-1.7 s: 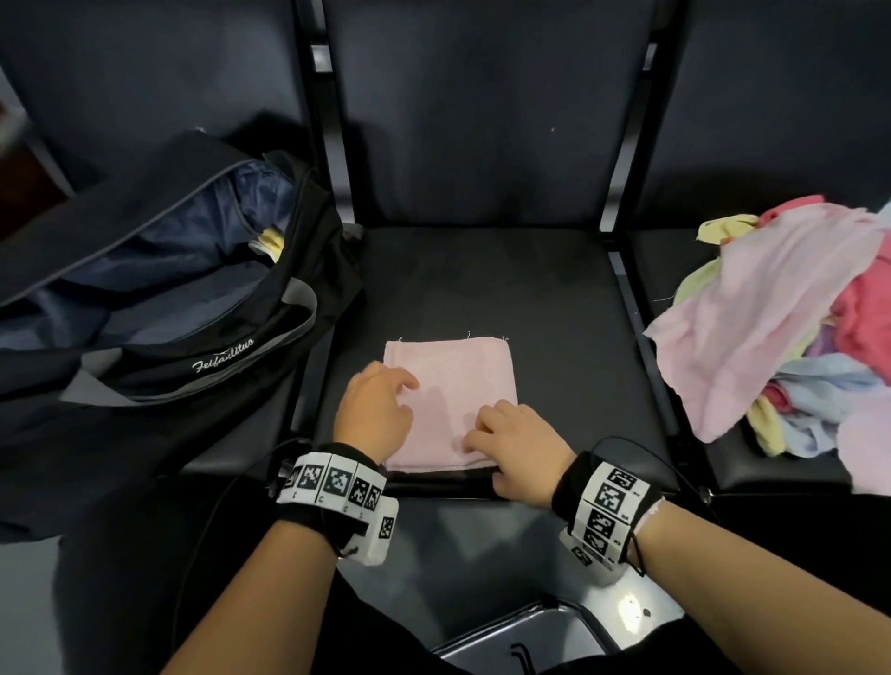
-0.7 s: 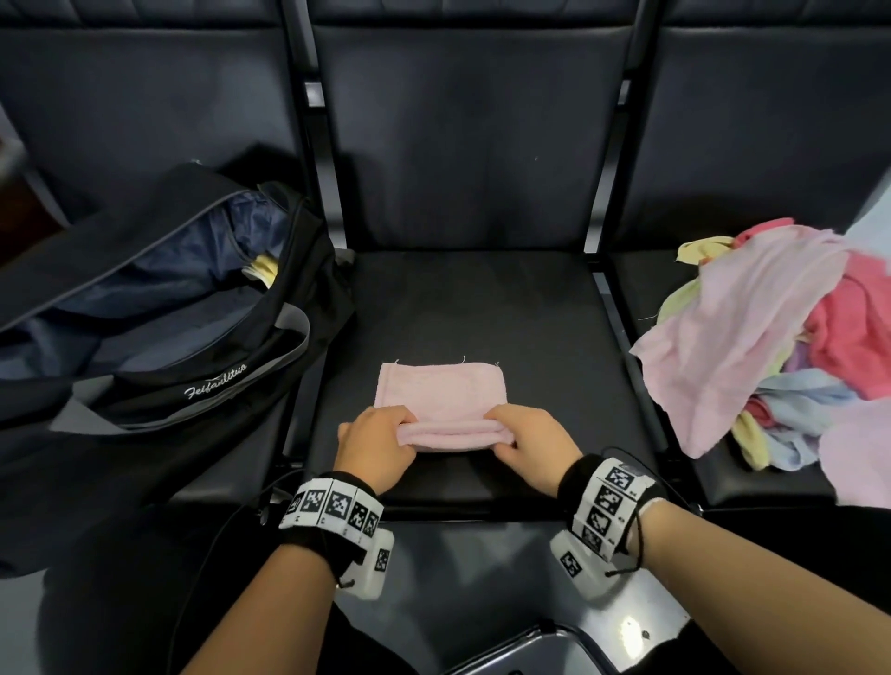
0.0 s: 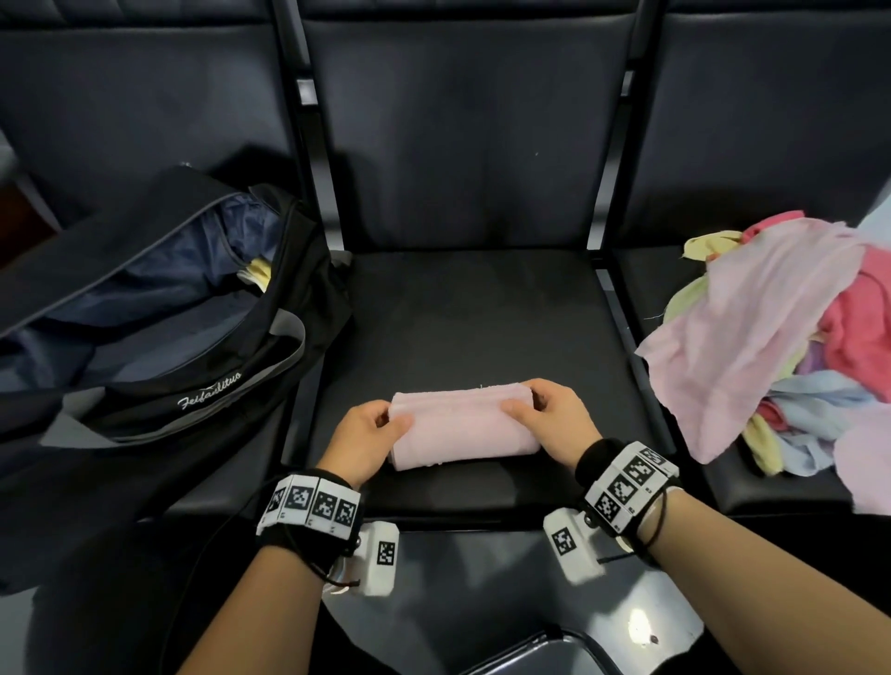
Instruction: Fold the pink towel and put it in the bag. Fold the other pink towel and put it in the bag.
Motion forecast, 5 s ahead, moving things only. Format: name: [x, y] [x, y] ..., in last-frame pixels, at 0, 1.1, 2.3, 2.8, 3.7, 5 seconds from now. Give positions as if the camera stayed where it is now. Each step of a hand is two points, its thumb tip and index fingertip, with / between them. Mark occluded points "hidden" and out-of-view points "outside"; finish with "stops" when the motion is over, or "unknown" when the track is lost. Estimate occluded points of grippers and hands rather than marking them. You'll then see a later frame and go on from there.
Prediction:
light pink towel: [462, 426] [449, 436] [224, 317] [227, 304] [230, 307] hidden
light pink towel: [748, 324] [748, 324] hidden hidden hidden [824, 298]
left hand: [405, 417]/[404, 427] [455, 438]/[454, 406] [223, 322]/[227, 329] [219, 301]/[209, 291] [240, 341]/[240, 329] [703, 397]/[711, 378]
right hand: [506, 402]/[509, 400] [444, 405]/[439, 377] [226, 310]/[231, 292] [252, 319]/[240, 304] [265, 350]/[256, 342] [762, 385]/[744, 379]

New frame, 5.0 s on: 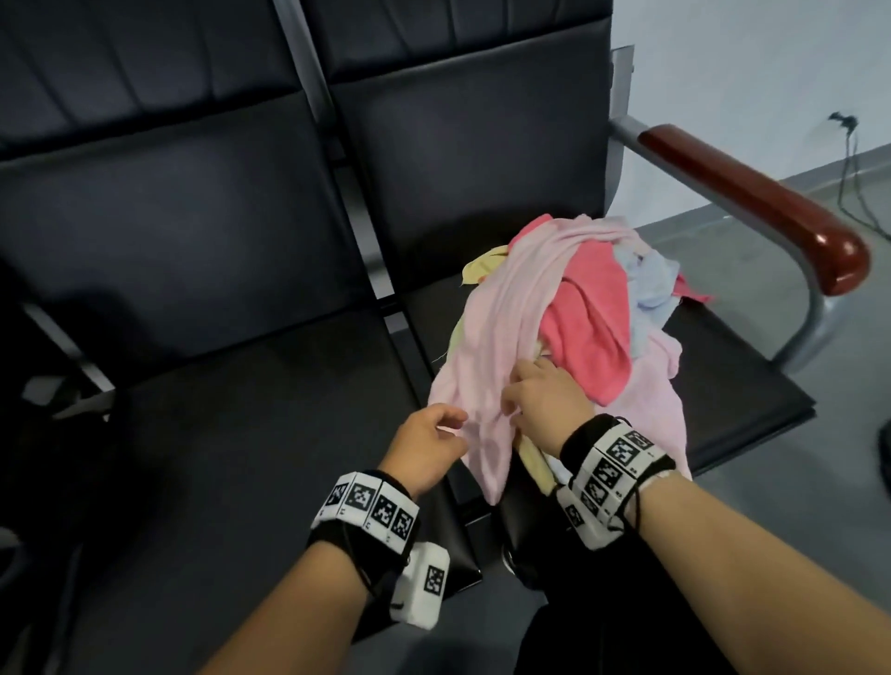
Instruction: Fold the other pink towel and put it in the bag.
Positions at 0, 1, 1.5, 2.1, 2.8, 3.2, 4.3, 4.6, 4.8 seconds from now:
light pink towel: [501, 334] [268, 477] [142, 599] [196, 564] [200, 554] [185, 561] [150, 602] [110, 612] outside
left hand: [464, 443]/[469, 420] [63, 499]/[49, 502] outside [75, 654]/[66, 663] [73, 636]/[67, 663] [25, 629]/[35, 652] [57, 660]/[54, 658] outside outside
right hand: [514, 412]/[501, 409] [189, 553]/[170, 530] outside/[37, 583] [188, 630]/[171, 634] [179, 608]/[154, 623] [141, 599]/[119, 613] outside [207, 600]/[205, 626] [307, 519]/[290, 526]

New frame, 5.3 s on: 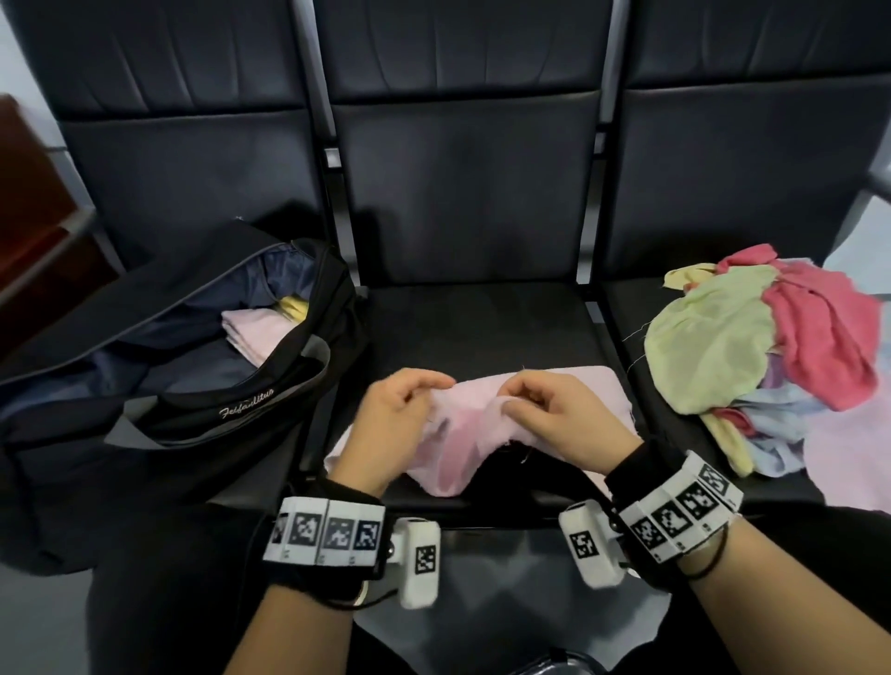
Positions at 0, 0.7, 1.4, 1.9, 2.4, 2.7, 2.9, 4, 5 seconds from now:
light pink towel: [480, 418] [489, 386] [463, 374] [457, 423] [450, 438] [444, 445] [439, 431] [444, 331] [461, 280]
left hand: [423, 398]/[453, 385] [398, 351]/[400, 362] [420, 305]/[427, 298] [458, 378]/[465, 362] [468, 401]/[474, 380] [460, 403]/[472, 393] [422, 389]/[438, 385] [256, 276]/[274, 263] [274, 210]/[288, 193]
right hand: [505, 406]/[500, 408] [602, 385]/[585, 383] [547, 343]/[529, 339] [475, 394]/[476, 394] [460, 395]/[468, 397] [456, 412]/[459, 408] [471, 443]/[494, 439] [603, 257]/[592, 246] [626, 167]/[618, 163]

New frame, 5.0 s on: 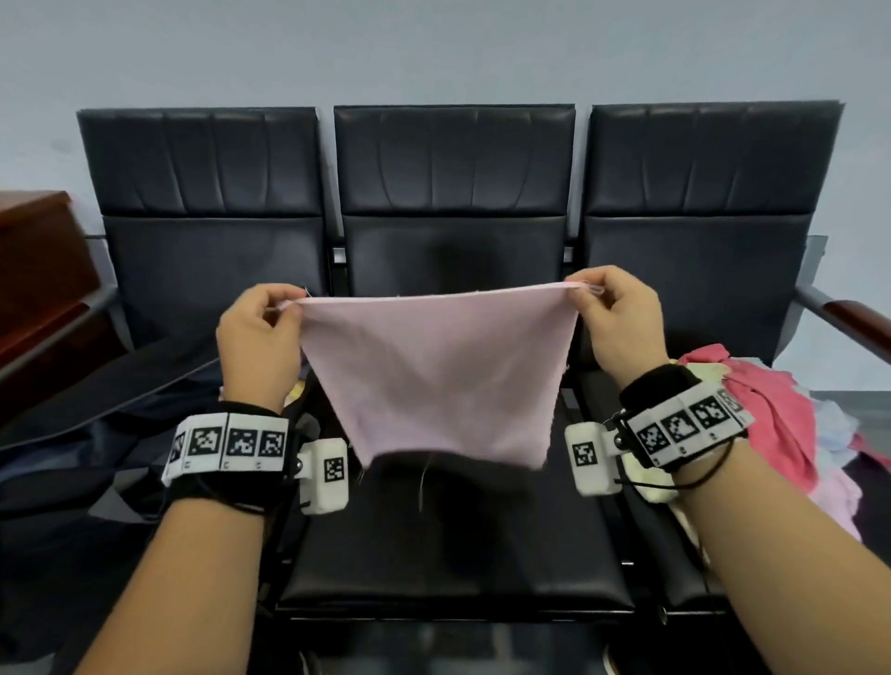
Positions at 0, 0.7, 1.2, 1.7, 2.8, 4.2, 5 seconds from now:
light pink towel: [443, 373] [445, 508] [447, 501] [444, 503] [422, 519] [425, 498] [431, 497]
left hand: [291, 310]/[304, 297] [315, 497]/[335, 492] [341, 464]/[351, 459] [349, 467]/[348, 450] [384, 502]/[391, 504] [430, 566]/[429, 532] [393, 537]/[404, 529]
right hand: [575, 290]/[568, 287] [566, 482]/[570, 486] [538, 441]/[538, 442] [528, 451]/[535, 444] [431, 485]/[429, 472] [462, 555]/[441, 545] [477, 523]/[465, 518]

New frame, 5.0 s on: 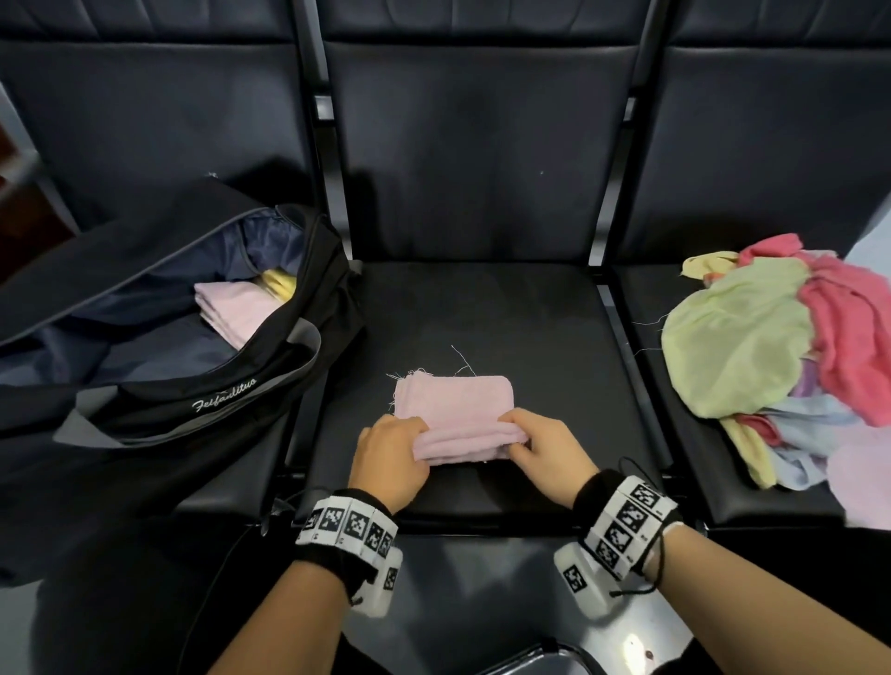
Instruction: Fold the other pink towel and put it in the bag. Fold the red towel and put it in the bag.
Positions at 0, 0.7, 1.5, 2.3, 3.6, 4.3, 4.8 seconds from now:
light pink towel: [457, 416] [472, 438] [486, 418] [229, 328] [159, 316] hidden hidden
coral red towel: [849, 334] [849, 334] [849, 334] [849, 334] [849, 334] [849, 334] [850, 312]
left hand: [414, 458]/[426, 448] [420, 425]/[409, 441] [490, 439]/[488, 373] [211, 312]/[221, 305] [184, 332]/[167, 313] [680, 340]/[696, 329] [743, 388]/[755, 369]
right hand: [510, 445]/[498, 441] [516, 420]/[521, 392] [491, 402]/[486, 384] [252, 337]/[251, 288] [229, 324]/[215, 295] [782, 381]/[757, 341] [824, 355]/[825, 345]

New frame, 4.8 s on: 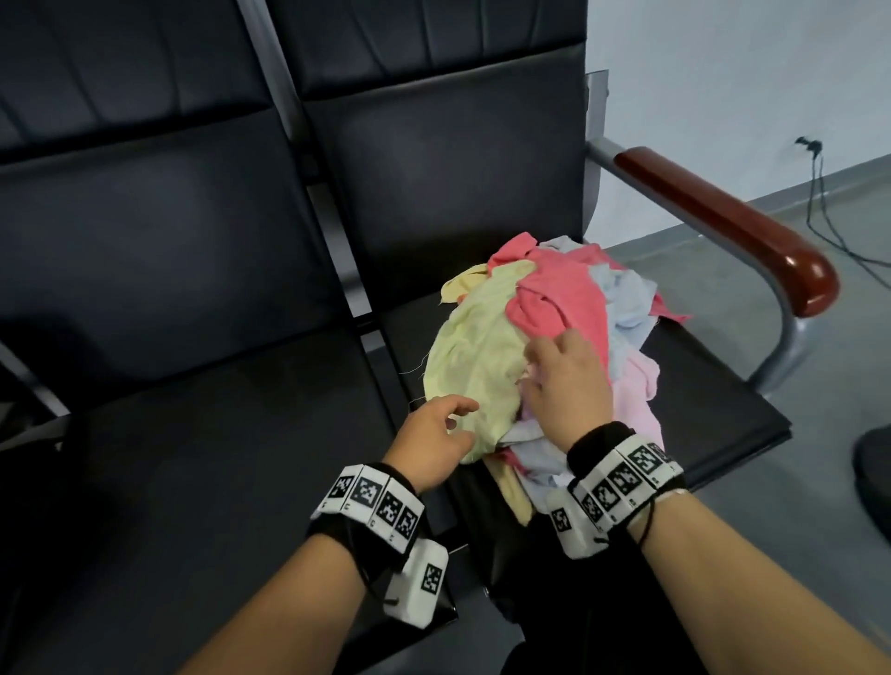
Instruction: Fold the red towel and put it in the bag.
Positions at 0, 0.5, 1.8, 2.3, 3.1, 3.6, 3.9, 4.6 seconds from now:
coral red towel: [562, 306] [552, 330] [412, 416] [315, 495] [306, 513] [165, 578] [241, 549] [102, 635]
left hand: [469, 434]/[479, 406] [480, 420]/[485, 388] [173, 544]/[158, 561] outside [17, 672]/outside outside outside/[71, 645] outside
right hand: [528, 373]/[528, 361] [568, 343]/[552, 346] [266, 498]/[255, 453] [216, 574]/[227, 572] [171, 639]/[185, 650] [240, 558]/[243, 570] [134, 637]/[140, 656] [258, 608]/[272, 610]

